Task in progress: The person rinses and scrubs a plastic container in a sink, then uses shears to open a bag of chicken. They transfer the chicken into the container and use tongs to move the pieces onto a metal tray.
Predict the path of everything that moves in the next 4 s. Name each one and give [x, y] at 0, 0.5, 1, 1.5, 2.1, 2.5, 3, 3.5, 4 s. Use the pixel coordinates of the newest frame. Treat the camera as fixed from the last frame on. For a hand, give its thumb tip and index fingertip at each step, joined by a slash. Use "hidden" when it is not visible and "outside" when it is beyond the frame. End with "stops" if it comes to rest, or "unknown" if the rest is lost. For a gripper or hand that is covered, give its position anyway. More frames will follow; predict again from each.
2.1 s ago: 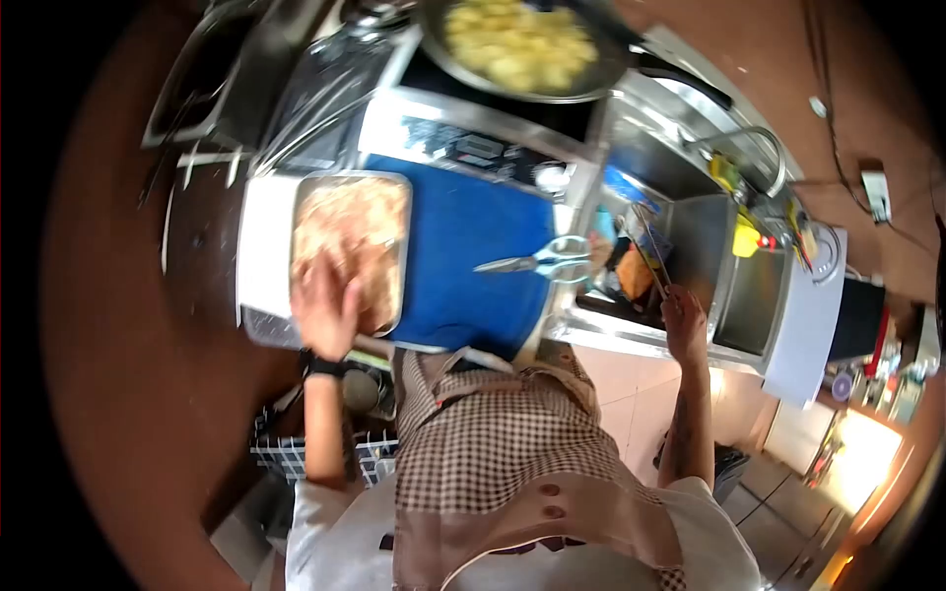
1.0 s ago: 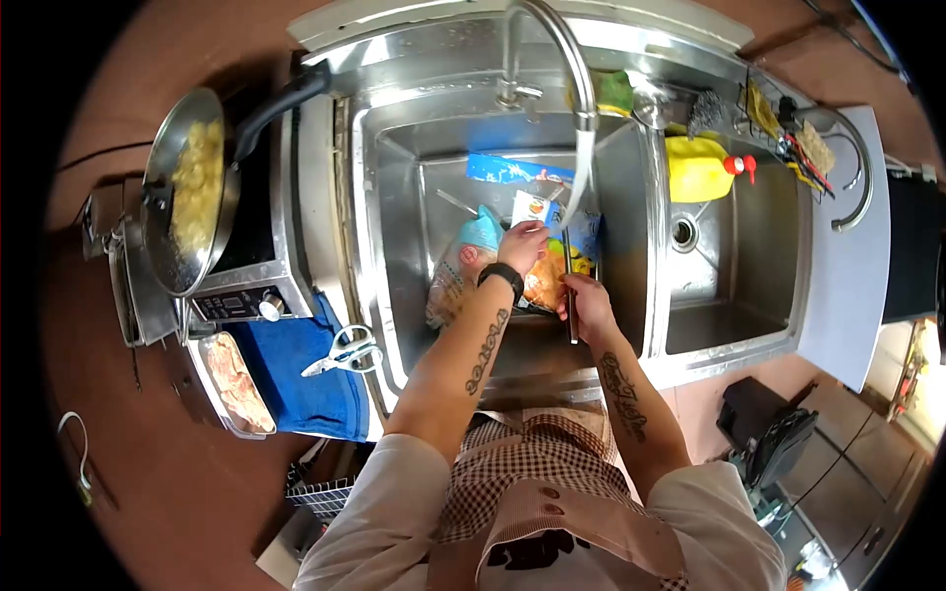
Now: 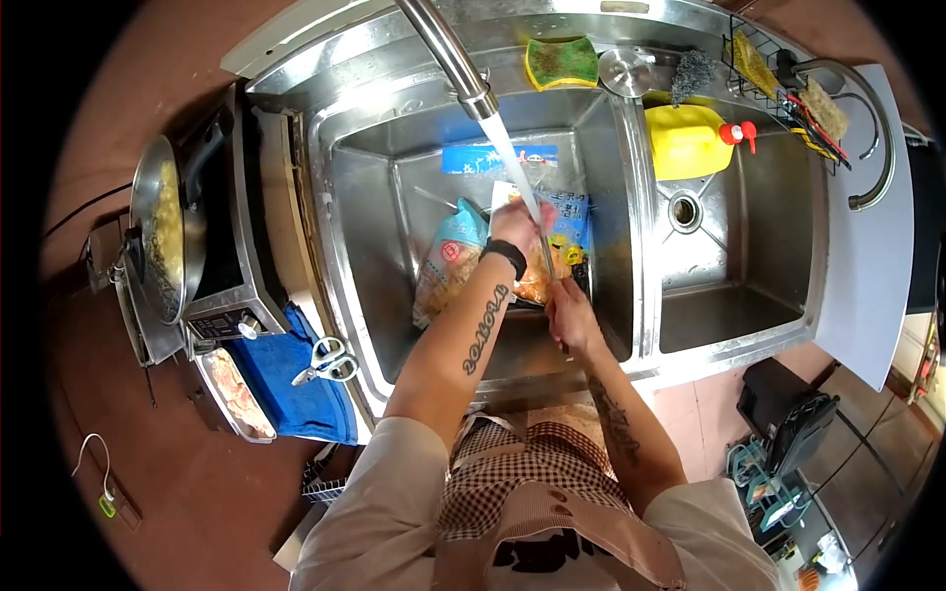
metal tongs: [551, 275] [551, 279] [573, 305] [590, 296] [579, 295] [568, 304] [566, 285] [477, 361] hidden
clear and light-blue bag of chicken: [448, 262] [448, 262] [452, 269] [422, 247] [463, 264] [452, 273] [358, 358] [261, 418] [281, 379]
left hand: [540, 201]/[544, 200] [539, 212]/[543, 214] [513, 257]/[501, 242] [478, 113]/[492, 114] [440, 295]/[423, 299] [452, 295]/[429, 285] [362, 388]/[343, 377] [209, 426]/[207, 421] [303, 475]/[294, 467]
right hand: [556, 282]/[550, 294] [559, 283]/[551, 301] [579, 321]/[571, 332] [600, 323]/[588, 335] [593, 325]/[582, 332] [583, 330]/[576, 338] [582, 311]/[572, 314] [493, 385]/[492, 384] [287, 385]/[281, 362]

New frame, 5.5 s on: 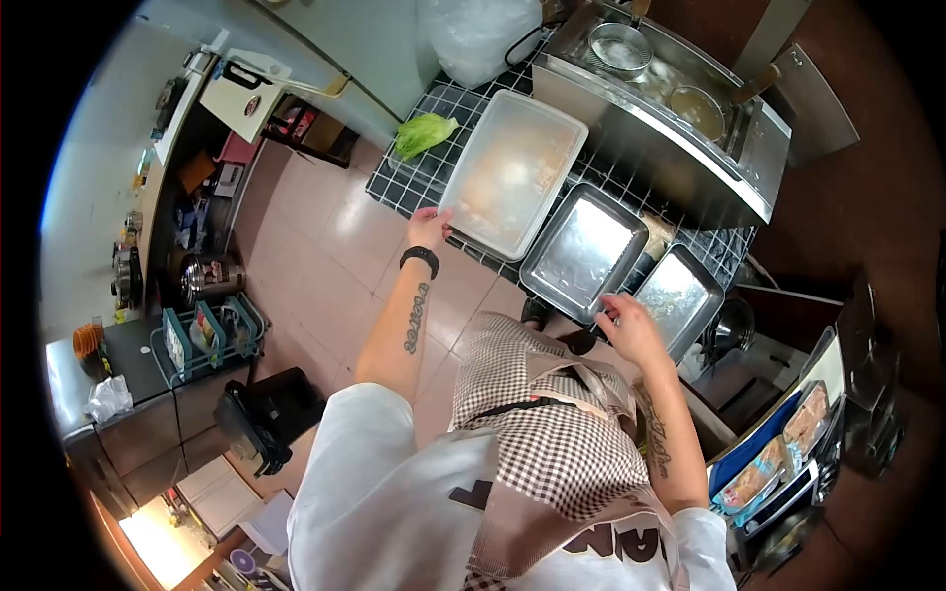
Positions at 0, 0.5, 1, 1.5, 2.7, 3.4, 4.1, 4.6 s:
translucent plastic container: [513, 177] [494, 164] [461, 130] [478, 142] [419, 107] [387, 110] [750, 406] [800, 476]
translucent plastic lid: [513, 173] [514, 171] [519, 173] [515, 172] [577, 248] [539, 175] stops
left hand: [450, 208]/[440, 210] [449, 203]/[442, 198] [459, 211]/[448, 198] [459, 210]/[449, 196] [396, 203]/[399, 188] [356, 220]/[364, 190] [650, 365]/[675, 320] [742, 457]/[754, 411]
right hand: [602, 316]/[604, 300] [574, 169]/[580, 167] [515, 247]/[514, 269] [519, 251]/[525, 269] [531, 323]/[536, 328] [566, 236]/[570, 223] [719, 533]/[725, 531] [735, 524]/[736, 523]

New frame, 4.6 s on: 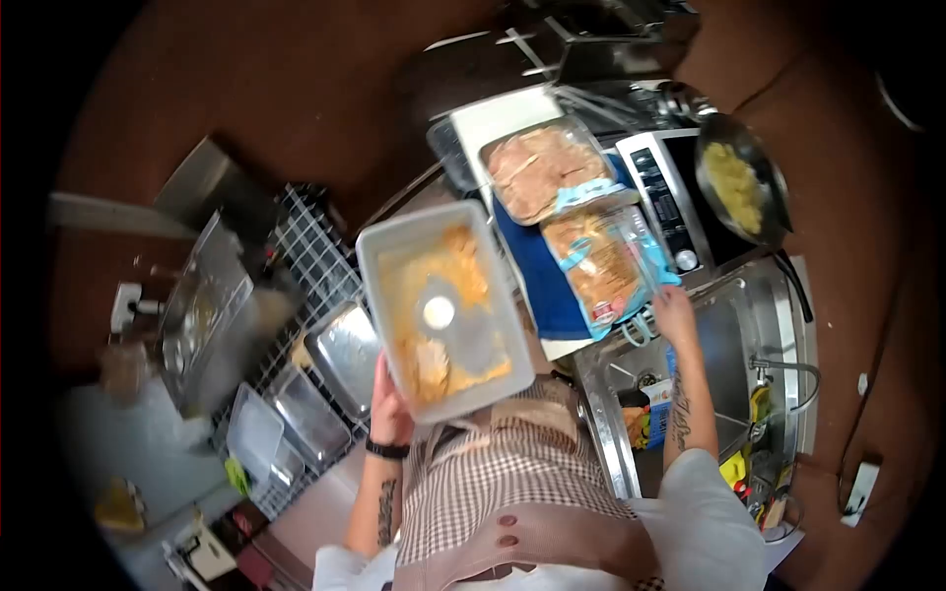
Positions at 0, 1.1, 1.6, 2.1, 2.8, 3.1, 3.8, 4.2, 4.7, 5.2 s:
metal tongs: hidden [419, 357] [393, 346] [342, 349] [314, 363] [307, 368] [323, 378] [328, 385] [325, 369] [361, 329]
translucent plastic container: [443, 312] [336, 322] [286, 421] [293, 431] [305, 420] [305, 421] [303, 422] [298, 422] [303, 419] [294, 429]
large marinated chicken piece: [427, 368] [373, 345] [363, 341] [363, 349] stops
small marinated chicken piece: [460, 241] [460, 241] [460, 241] [460, 241] [460, 241] [277, 373] [292, 391] [301, 396] [297, 380] [328, 325]
left hand: [411, 392]/[397, 339] [334, 407]/[308, 358] [303, 483]/[282, 459] [312, 488]/[290, 467] [329, 480]/[298, 454] [332, 482]/[299, 454] [334, 480]/[292, 461] [327, 478]/[288, 460] [331, 476]/[292, 457] [320, 479]/[285, 465]
right hand: [662, 295]/[666, 288] [476, 370]/[473, 368] [427, 352]/[429, 353] [367, 347]/[366, 336] [342, 362]/[340, 357] [335, 369]/[334, 361] [343, 369]/[341, 362] [353, 376]/[351, 373] [356, 363]/[348, 362] [385, 328]/[381, 321]

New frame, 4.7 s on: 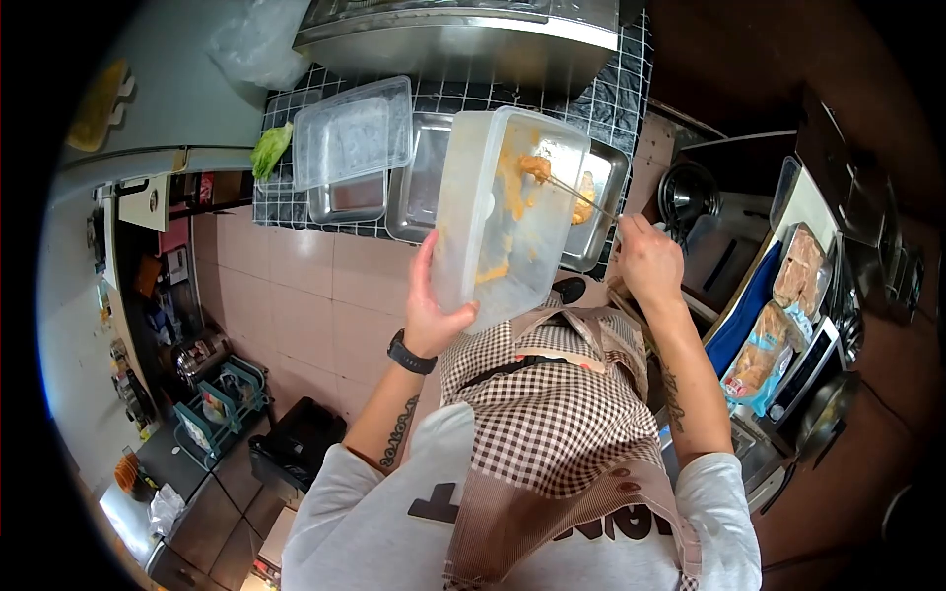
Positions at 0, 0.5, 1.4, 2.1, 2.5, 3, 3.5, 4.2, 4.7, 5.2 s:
metal tongs: [587, 201] [635, 205] hidden hidden hidden hidden hidden hidden hidden hidden
translucent plastic container: [508, 214] [473, 207] [647, 252] [688, 471] [660, 485] [650, 499] [651, 507] [662, 510] [671, 499] [664, 489]
small marinated chicken piece: [535, 167] [609, 159] hidden hidden hidden hidden hidden hidden hidden hidden
left hand: [469, 301]/[435, 232] [446, 289]/[406, 227] [580, 314]/[567, 229] [682, 483]/[696, 448] [669, 476]/[673, 462] [664, 484]/[658, 479] [666, 485]/[654, 479] [680, 497]/[678, 488] [680, 497]/[689, 477] [679, 492]/[681, 469]
right hand: [631, 240]/[626, 230] [660, 236]/[660, 226] [643, 325]/[650, 322] [669, 502]/[673, 512] [674, 504]/[680, 500] [633, 535]/[629, 522] [628, 528]/[631, 528] [630, 525]/[640, 518] [640, 518]/[652, 502] [631, 507]/[642, 490]

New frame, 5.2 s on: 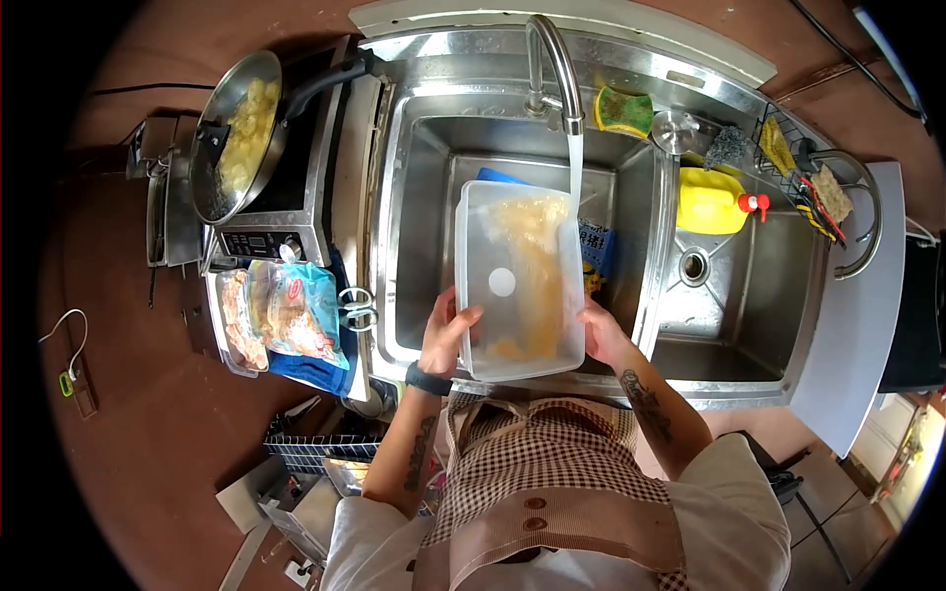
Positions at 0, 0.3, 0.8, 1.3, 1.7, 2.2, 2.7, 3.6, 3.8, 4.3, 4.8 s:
translucent plastic container: [519, 279] [535, 294] [555, 269] [516, 225] [540, 241] [538, 209] [519, 208] [516, 237] [523, 238] [524, 236] [521, 229]
yellow and green sponge: [624, 111] [624, 111] [624, 111] [624, 111] [624, 111] [624, 111] [624, 111] [534, 171] [550, 197] [550, 189] hidden
left hand: [473, 310]/[465, 288] [479, 307]/[487, 305] [508, 291]/[532, 292] [494, 287]/[508, 292] [496, 275]/[509, 268] [493, 266]/[484, 223] [484, 268]/[448, 225] [501, 283]/[461, 251] [503, 277]/[469, 249] [503, 273]/[472, 247] [494, 268]/[470, 249]
right hand: [578, 319]/[560, 284] [590, 332]/[577, 303] [587, 296]/[615, 254] [516, 280]/[520, 214] [598, 278]/[602, 235] [598, 267]/[596, 218] [591, 246]/[590, 212] [540, 193]/[520, 179] [553, 223]/[546, 215] [560, 211]/[557, 200] [498, 302]/[491, 300]

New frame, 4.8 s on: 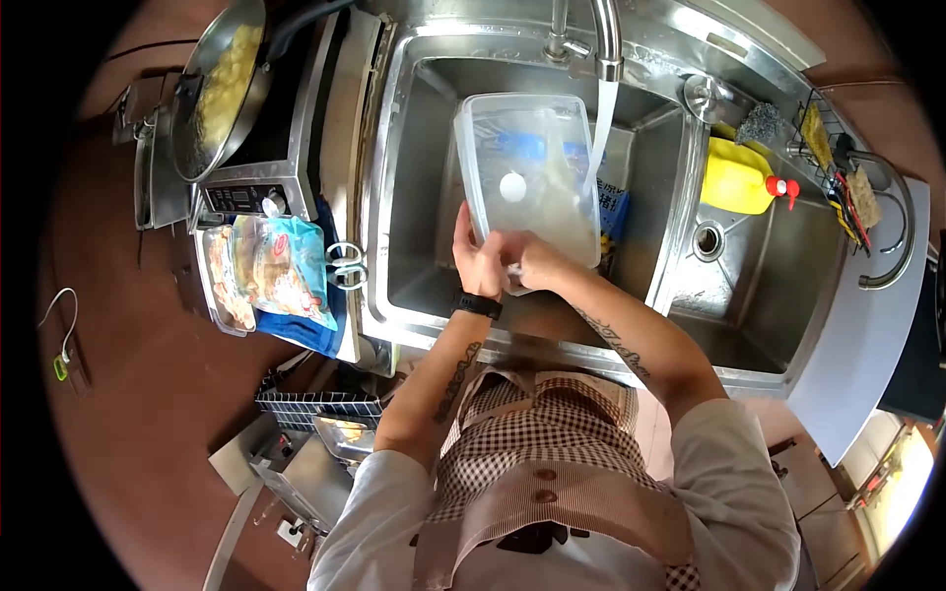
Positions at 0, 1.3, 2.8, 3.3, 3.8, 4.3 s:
translucent plastic container: [531, 185] [546, 240] [564, 237] [552, 246] [525, 223] [570, 190]
yellow and green sponge: hidden [511, 198] [532, 202] [530, 170] [568, 144] [580, 196]
left hand: [498, 226]/[472, 203] [495, 253]/[497, 252] [514, 242]/[519, 241] [519, 264]/[502, 228] [482, 253]/[477, 193] [559, 182]/[578, 177]
right hand: [500, 264]/[492, 260] [522, 214]/[511, 203] [541, 184]/[540, 186] [538, 141]/[529, 144] [570, 159]/[565, 132] [591, 215]/[595, 199]

